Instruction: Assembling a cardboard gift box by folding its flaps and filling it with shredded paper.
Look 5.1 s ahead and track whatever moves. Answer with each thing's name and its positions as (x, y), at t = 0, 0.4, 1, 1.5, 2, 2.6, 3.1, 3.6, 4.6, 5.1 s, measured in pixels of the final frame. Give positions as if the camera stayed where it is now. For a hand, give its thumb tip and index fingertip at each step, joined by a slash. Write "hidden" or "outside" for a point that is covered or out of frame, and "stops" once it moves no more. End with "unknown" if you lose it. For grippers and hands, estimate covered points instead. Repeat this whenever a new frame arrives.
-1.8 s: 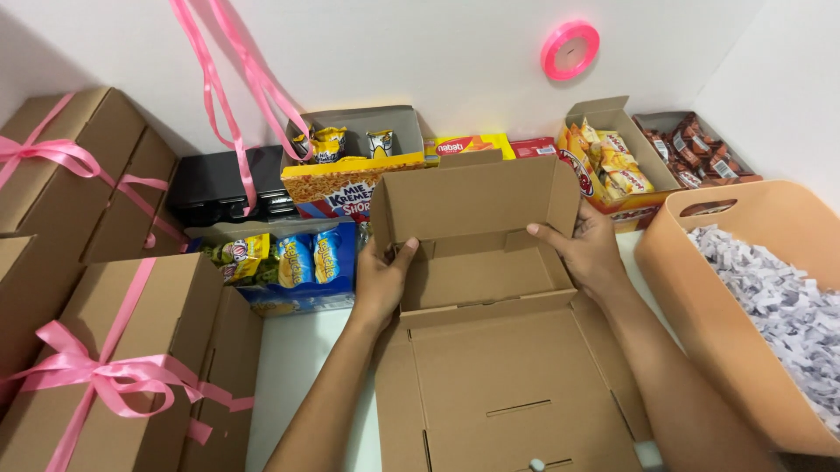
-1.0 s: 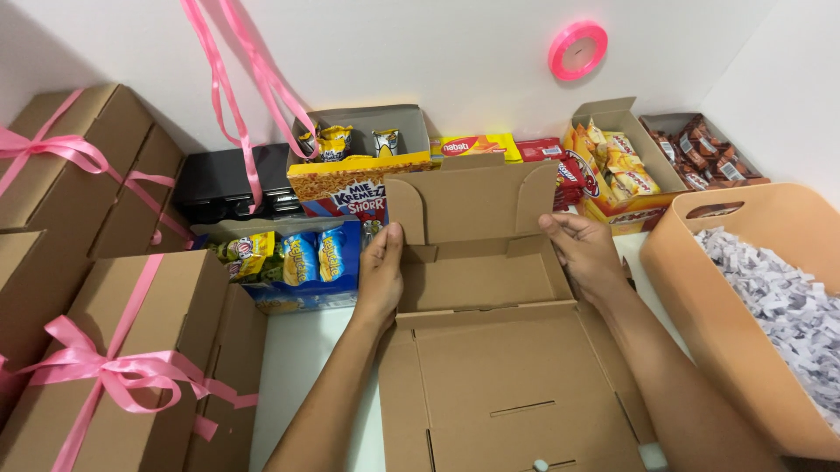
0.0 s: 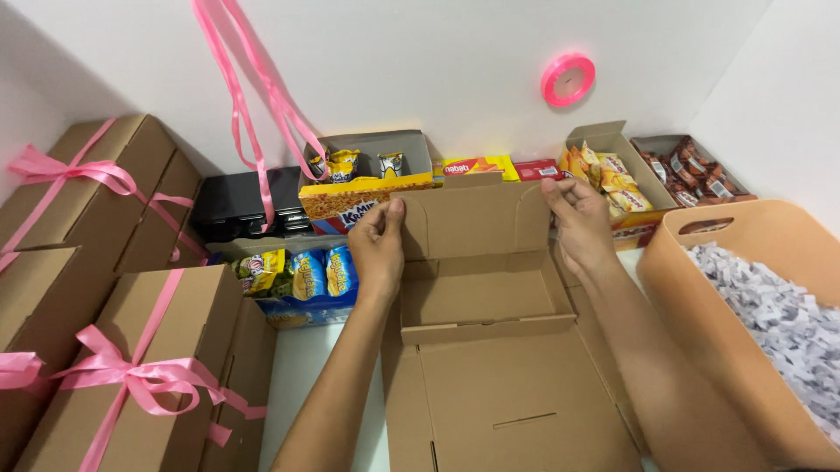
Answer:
small brown cardboard box with hinged lid: (478, 262) (475, 262) (472, 262) (472, 262) (474, 262) (475, 253) (478, 253) (478, 251) (477, 250) (483, 244)
left hand: (398, 200)/(403, 201) (392, 204)/(399, 203) (379, 212)/(395, 207) (388, 213)/(397, 208) (394, 229)/(402, 215) (414, 260)/(397, 221) (417, 251)/(404, 245) (417, 252)/(404, 233) (417, 225)/(376, 204) (479, 252)/(467, 237)
right hand: (548, 179)/(547, 188) (544, 186)/(540, 193) (521, 231)/(528, 225) (521, 236)/(535, 229) (529, 235)/(544, 230) (513, 250)/(522, 230) (509, 241)/(518, 227) (509, 240)/(519, 227) (513, 253)/(526, 220) (563, 205)/(551, 178)

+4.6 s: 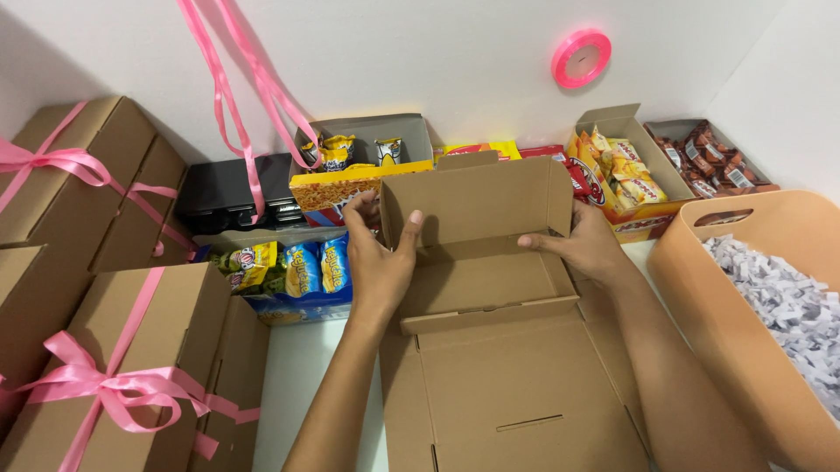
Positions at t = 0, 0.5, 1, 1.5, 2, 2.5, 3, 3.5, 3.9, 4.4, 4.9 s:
bunch of white shredded paper: hidden hidden hidden hidden hidden hidden hidden (734, 244) (820, 212) outside outside
left hand: (418, 218)/(373, 194) (486, 250)/(473, 233) (589, 376)/(574, 356) (593, 378)/(566, 362) (591, 370)/(568, 360) (591, 371)/(569, 363) (592, 366)/(569, 360) (593, 369)/(569, 362) (585, 362)/(575, 351) (726, 314)/(705, 278) outside/(833, 222)
right hand: (520, 246)/(533, 211) (577, 197)/(562, 166) (675, 170)/(623, 169) (814, 355)/(837, 281) (744, 312)/(759, 289) (744, 305)/(703, 251) (697, 291)/(700, 285) (731, 261)/(733, 221) (839, 194)/outside outside outside

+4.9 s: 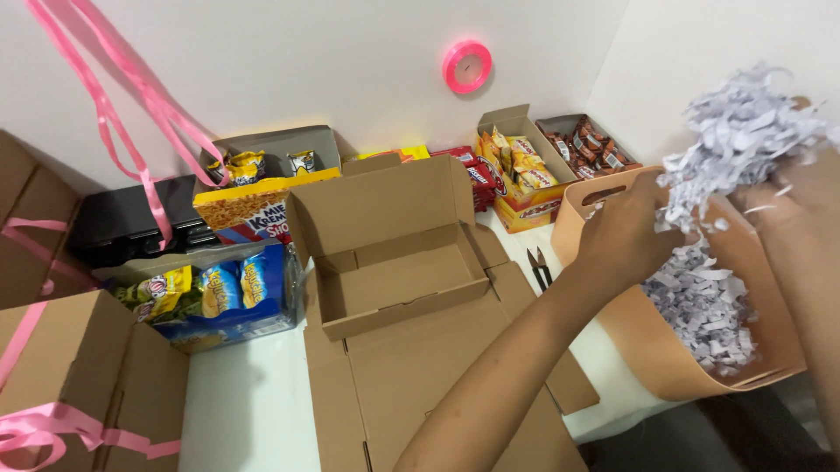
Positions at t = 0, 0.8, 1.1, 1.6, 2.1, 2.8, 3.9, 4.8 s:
bunch of white shredded paper: (738, 138) (654, 97) (499, 106) (396, 214) (393, 231) (384, 263) (384, 269) (400, 268)
left hand: (692, 238)/(669, 182) (601, 150)/(617, 133) (431, 163)/(432, 126) (358, 211)/(374, 186) (365, 243)/(373, 208) (353, 258)/(364, 237) (362, 269)/(366, 255) (363, 290)/(378, 272)
right hand: (792, 120)/(788, 125) (699, 81)/(662, 74) (545, 76)/(549, 48) (404, 179)/(414, 173) (390, 221)/(400, 201) (391, 275)/(394, 233) (404, 276)/(406, 266) (431, 261)/(423, 258)

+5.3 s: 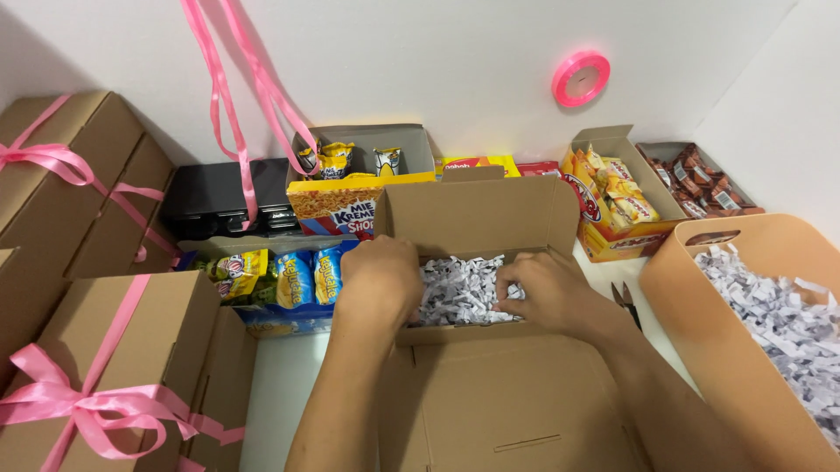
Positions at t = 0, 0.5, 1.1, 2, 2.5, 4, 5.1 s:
bunch of white shredded paper: (462, 290) (466, 294) (487, 293) (484, 294) (480, 294) (483, 293) (467, 295)
left hand: (406, 305)/(401, 281) (423, 285)/(427, 283) (442, 284)/(434, 286) (443, 290)/(438, 287) (438, 270)/(436, 270) (451, 286)/(446, 274) (436, 292)/(430, 283)
right hand: (499, 306)/(507, 303) (496, 304)/(484, 293) (497, 289)/(493, 273) (504, 283)/(500, 271) (492, 300)/(490, 274) (512, 292)/(503, 279) (472, 309)/(478, 310)

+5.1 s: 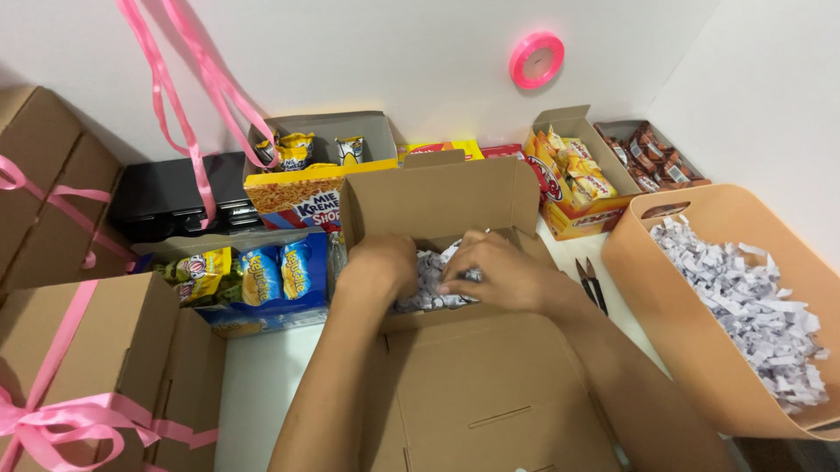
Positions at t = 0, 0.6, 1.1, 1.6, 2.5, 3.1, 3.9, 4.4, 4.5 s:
bunch of white shredded paper: (436, 278) (453, 277) (443, 281) (454, 276) (421, 286) (435, 279) (440, 280) (429, 283) (426, 284)
left hand: (406, 277)/(400, 269) (410, 270)/(407, 266) (388, 272)/(394, 269) (385, 284)/(394, 278) (348, 246)/(336, 225) (377, 281)/(340, 240) (390, 283)/(352, 245) (393, 300)/(347, 241) (386, 301)/(345, 243)
right hand: (441, 291)/(446, 292) (473, 270)/(471, 256) (460, 267)/(460, 259) (504, 286)/(500, 274) (417, 279)/(411, 276) (478, 256)/(476, 261) (479, 255)/(476, 253) (471, 283)/(464, 278) (475, 291)/(469, 281)

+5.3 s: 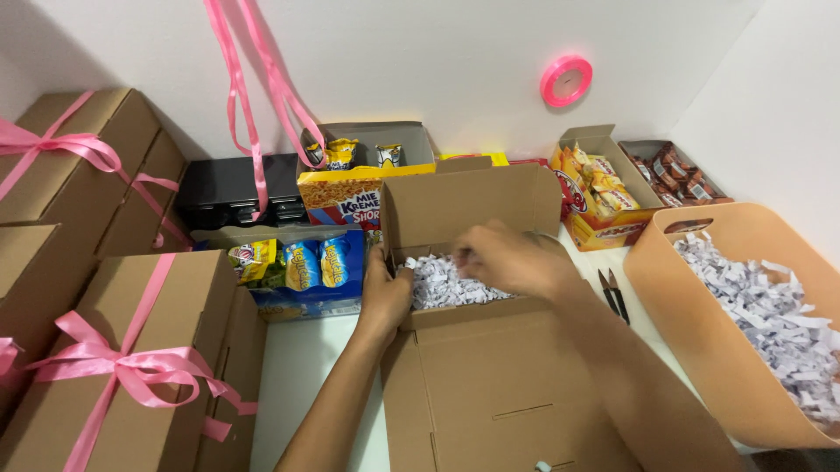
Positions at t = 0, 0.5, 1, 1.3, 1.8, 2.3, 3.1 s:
bunch of white shredded paper: (449, 282) (457, 279) (459, 279) (460, 277) (462, 278) (469, 276) (463, 279)
left hand: (407, 267)/(398, 243) (417, 291)/(392, 236) (416, 284)/(397, 238) (416, 293)/(398, 235) (417, 284)/(394, 235) (423, 289)/(396, 237) (425, 287)/(400, 236)
right hand: (464, 277)/(460, 274) (481, 273)/(479, 260) (489, 287)/(491, 285) (499, 276)/(499, 274) (510, 283)/(505, 282) (520, 290)/(519, 274) (462, 261)/(455, 264)

